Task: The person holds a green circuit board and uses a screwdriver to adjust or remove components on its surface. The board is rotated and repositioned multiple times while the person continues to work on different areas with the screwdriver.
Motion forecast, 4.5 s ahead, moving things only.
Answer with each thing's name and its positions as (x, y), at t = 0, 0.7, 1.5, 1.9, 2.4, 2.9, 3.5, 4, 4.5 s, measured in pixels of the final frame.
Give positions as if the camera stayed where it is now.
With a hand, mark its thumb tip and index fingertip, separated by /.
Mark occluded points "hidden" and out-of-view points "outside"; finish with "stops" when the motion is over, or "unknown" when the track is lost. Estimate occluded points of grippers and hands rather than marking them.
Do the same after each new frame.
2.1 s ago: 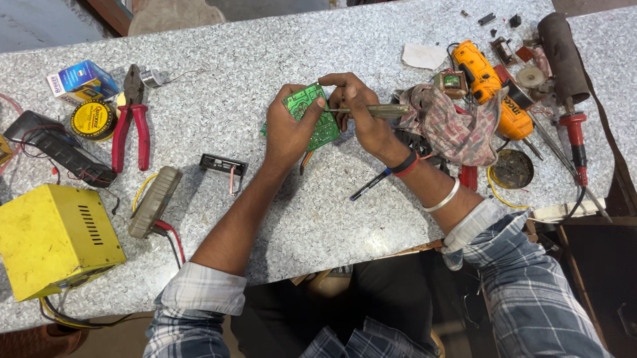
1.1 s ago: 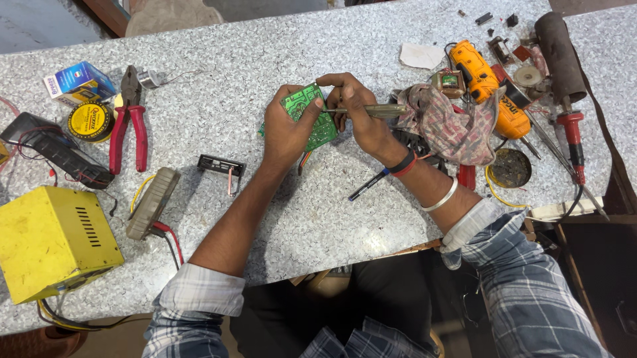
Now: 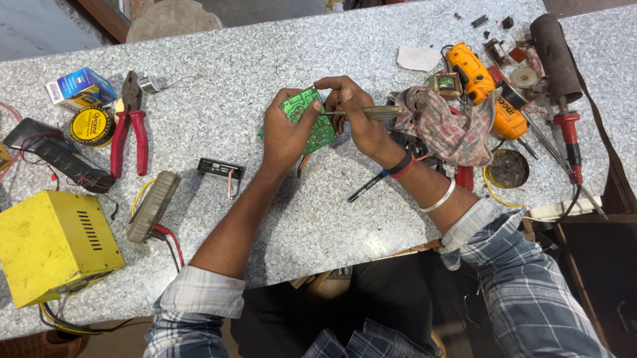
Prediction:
right hand: (350, 89)/(317, 88) (350, 89)/(317, 89) (350, 88)/(318, 88) (358, 85)/(320, 89) stops

